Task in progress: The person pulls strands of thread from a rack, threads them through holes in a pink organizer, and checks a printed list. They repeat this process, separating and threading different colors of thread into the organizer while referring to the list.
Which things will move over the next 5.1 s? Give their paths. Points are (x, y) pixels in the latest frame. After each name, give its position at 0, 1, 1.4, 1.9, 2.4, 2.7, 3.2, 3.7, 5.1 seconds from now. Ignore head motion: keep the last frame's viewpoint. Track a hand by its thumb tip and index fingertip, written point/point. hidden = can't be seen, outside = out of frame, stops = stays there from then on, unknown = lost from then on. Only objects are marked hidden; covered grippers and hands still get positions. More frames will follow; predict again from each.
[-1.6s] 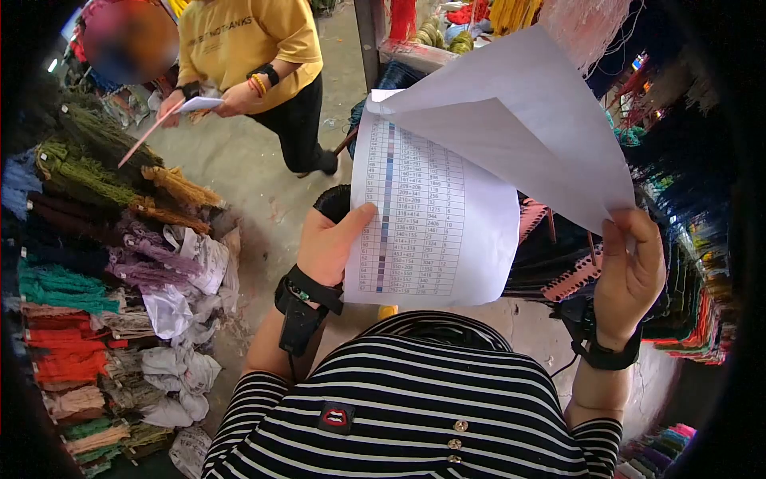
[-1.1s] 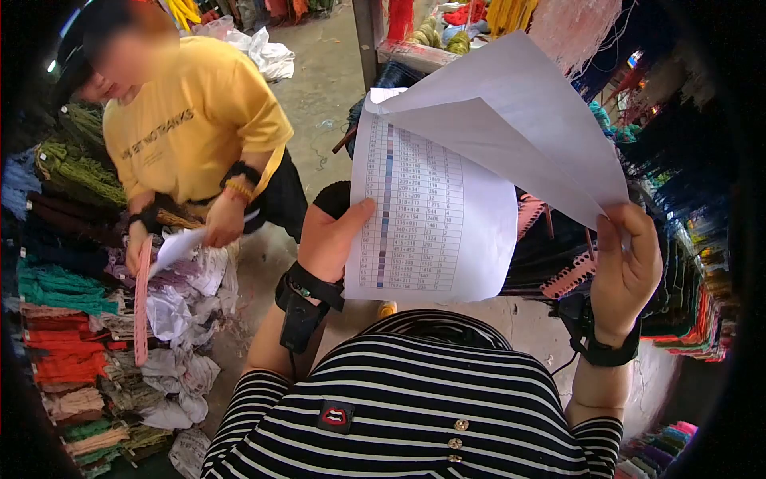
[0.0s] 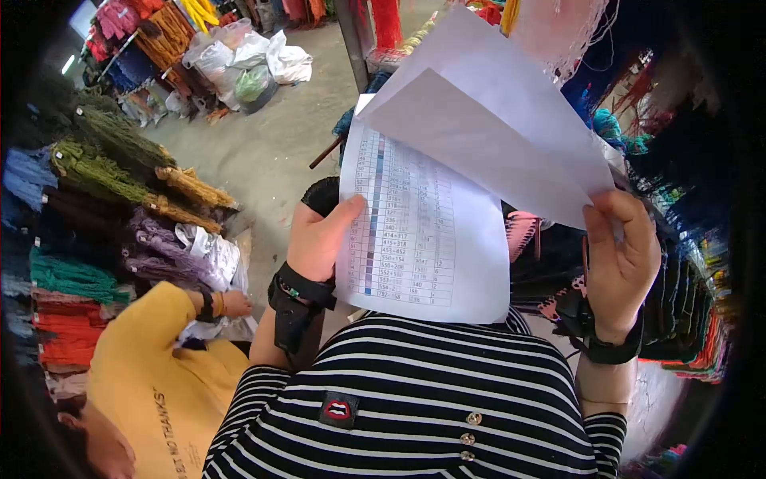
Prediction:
stapled printed list: (449, 192) (433, 160) (435, 160) (429, 187) (393, 231) (470, 175) (414, 244) (549, 245) (386, 268)
black thread bundle: (321, 194) (314, 158) (314, 155) (325, 183) (296, 193) (280, 199) (262, 228) (282, 204) (272, 273)
left hand: (358, 201)/(369, 191) (350, 161)/(362, 155) (352, 157)/(364, 149) (346, 176)/(368, 182) (343, 193)/(355, 178) (306, 219)/(319, 206) (286, 251)/(304, 240) (318, 213)/(315, 206) (304, 271)/(320, 246)
right hand: (590, 211)/(599, 203) (574, 170)/(581, 160) (579, 164)/(584, 156) (545, 229)/(563, 213) (523, 430)/(502, 434) unknown

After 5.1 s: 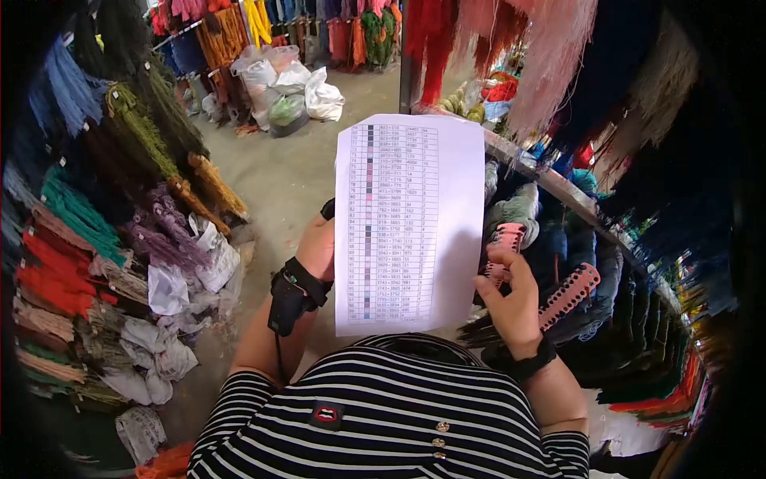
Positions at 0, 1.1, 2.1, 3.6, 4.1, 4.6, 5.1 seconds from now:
stapled printed list: (405, 224) (424, 224) (425, 209) (434, 177) stops
black thread bundle: (328, 210) (343, 199) (343, 181) (358, 245) (391, 270) (417, 287) (427, 289)
left hand: (352, 211)/(365, 200) (359, 202)/(377, 199) (374, 182)/(381, 185) (366, 256)/(386, 251) (406, 289)/(426, 265) (434, 306)/(452, 283) (437, 306)/(461, 288)
right hand: (477, 282)/(490, 257) (469, 277)/(466, 271) (462, 271)/(456, 268) (382, 260)/(383, 259) (412, 282)/(408, 289) (440, 299)/(431, 300) (458, 306)/(447, 306)

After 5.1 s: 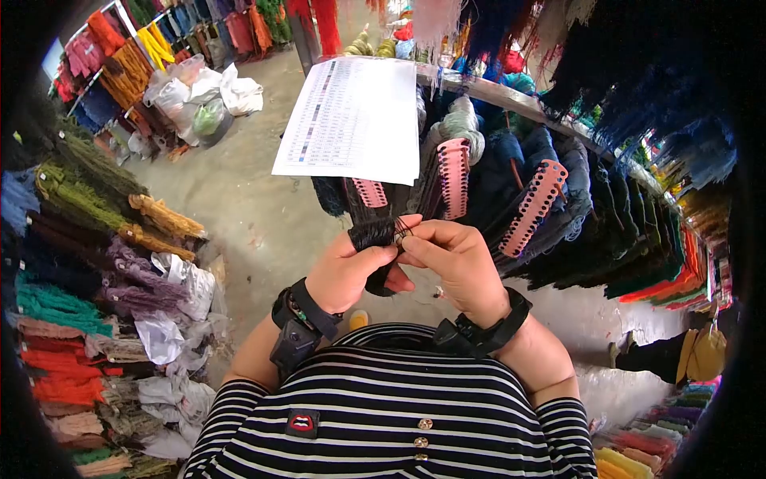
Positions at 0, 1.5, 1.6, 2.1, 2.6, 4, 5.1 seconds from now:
black thread bundle: (372, 234) (391, 239) (389, 240) (346, 256) (282, 289) (319, 219) (442, 240)
thin strand bunch of black thread: hidden hidden hidden (452, 276) (563, 316) (447, 266) (518, 287)
left hand: (389, 248)/(411, 221) (415, 258)/(431, 225) (410, 253)/(427, 225) (339, 232)/(359, 214) (250, 252)/(256, 239) (337, 216)/(348, 230) (446, 225)/(442, 230)
right hand: (411, 240)/(400, 244) (417, 243)/(415, 257) (418, 242)/(417, 256) (507, 239)/(496, 240) (616, 299)/(615, 292) (544, 242)/(542, 243) (527, 283)/(526, 284)

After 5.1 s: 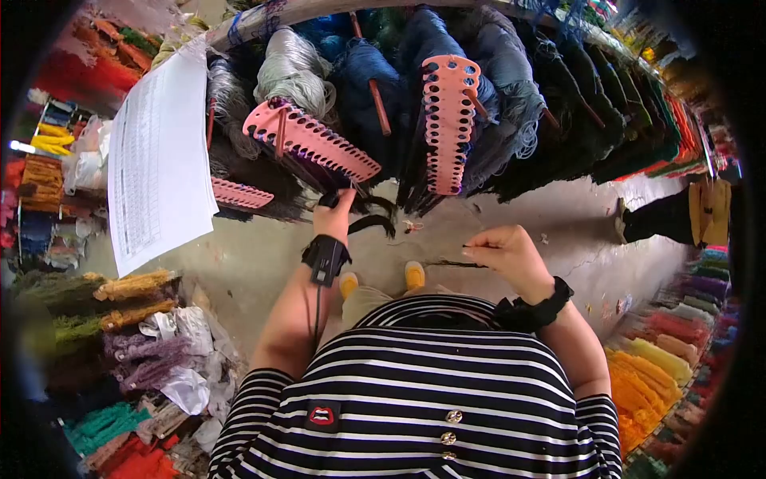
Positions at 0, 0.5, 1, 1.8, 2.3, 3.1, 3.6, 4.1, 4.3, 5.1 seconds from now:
black thread bundle: (353, 210) (336, 194) (309, 258) (284, 282) (269, 308) (279, 329) (288, 323) (292, 319) (294, 319) (303, 315)
thin strand bunch of black thread: (457, 261) (389, 227) hidden hidden hidden (329, 356) (331, 359) (337, 355) (339, 355) (346, 350)
pink thread organizer: (314, 139) (300, 139) (293, 202) (254, 267) (223, 273) (232, 313) (236, 315) (243, 305) (245, 306) (252, 298)
left hand: (349, 191)/(349, 196) (338, 168)/(328, 184) (332, 259)/(336, 247) (308, 299)/(305, 283) (303, 328)/(297, 327) (307, 338)/(305, 313) (320, 342)/(315, 298) (328, 330)/(318, 308) (330, 329)/(319, 308) (340, 330)/(331, 300)
right hand: (469, 253)/(469, 251) (392, 223)/(394, 219) (368, 275)/(380, 266) (336, 312)/(334, 311) (315, 307)/(320, 311) (318, 333)/(330, 338) (316, 331)/(333, 337) (329, 334)/(348, 337) (331, 337)/(352, 333) (338, 337)/(352, 320)

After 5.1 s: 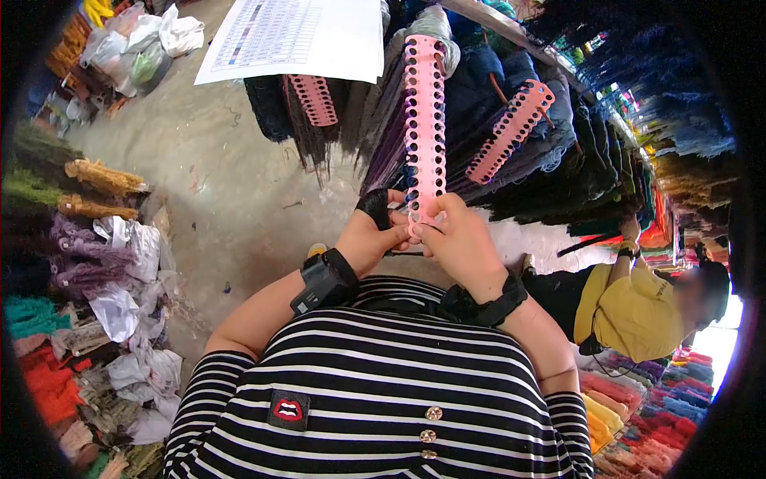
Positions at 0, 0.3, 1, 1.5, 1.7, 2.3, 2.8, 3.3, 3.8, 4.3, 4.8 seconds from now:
black thread bundle: (375, 207) (374, 206) (383, 207) (387, 203) (384, 204) (351, 201) (355, 206) (362, 198) (371, 208) (345, 208) (320, 204)
thin strand bunch of black thread: (409, 249) (419, 241) (426, 234) (428, 234) (436, 240) (421, 224) (422, 226) (416, 227) (418, 229) (403, 225) (391, 220)
left hand: (413, 227)/(407, 202) (410, 224)/(402, 202) (417, 225)/(414, 205) (421, 224)/(419, 198) (418, 222)/(415, 201) (377, 212)/(378, 198) (375, 211)/(379, 193) (390, 215)/(387, 189) (405, 230)/(398, 194) (374, 225)/(373, 201) (348, 216)/(345, 195)
right hand: (417, 229)/(431, 219) (426, 224)/(437, 219) (435, 229)/(449, 207) (436, 222)/(435, 216) (439, 216)/(433, 224) (438, 212)/(429, 216) (439, 212)/(429, 215) (434, 212)/(419, 214) (435, 216)/(423, 220) (424, 238)/(428, 230) (405, 217)/(418, 235)

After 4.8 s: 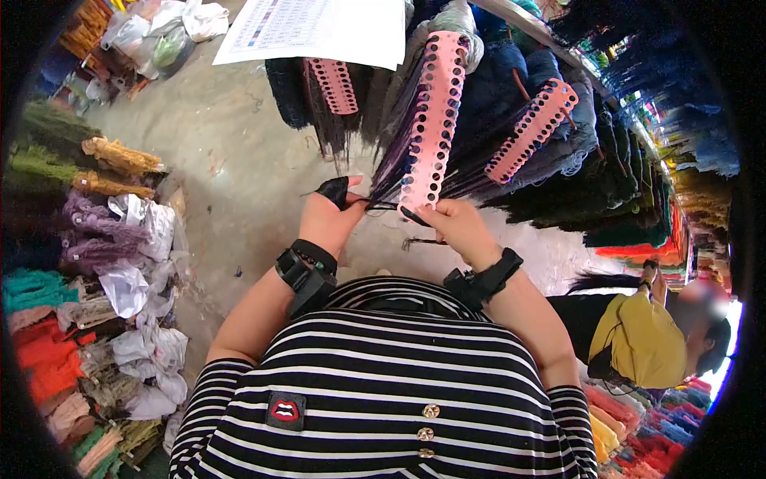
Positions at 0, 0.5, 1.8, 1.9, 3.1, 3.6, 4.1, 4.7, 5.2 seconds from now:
black thread bundle: (334, 192) (333, 205) (364, 207) (363, 204) (402, 205) (332, 219) (250, 239) (222, 238) (225, 220)
thin strand bunch of black thread: (405, 212) (403, 214) (415, 213) (415, 213) (420, 228) (377, 209) (315, 213) (303, 209) (393, 162)
pink thread organizer: (434, 125) (435, 124) (442, 128) (441, 129) (448, 123) (441, 124) (440, 123) (436, 116) (443, 91)
left hand: (361, 205)/(359, 184) (351, 208)/(360, 183) (377, 215)/(392, 176) (374, 215)/(392, 176) (425, 243)/(437, 186) (334, 192)/(342, 182) (212, 207)/(214, 199) (189, 214)/(197, 209) (201, 185)/(214, 184)
right hand: (419, 210)/(432, 229) (420, 211)/(423, 225) (454, 229)/(451, 236) (452, 231)/(449, 239) (454, 220)/(451, 227) (447, 205)/(447, 218) (446, 201)/(444, 213) (435, 191)/(434, 205) (444, 184)/(459, 172)

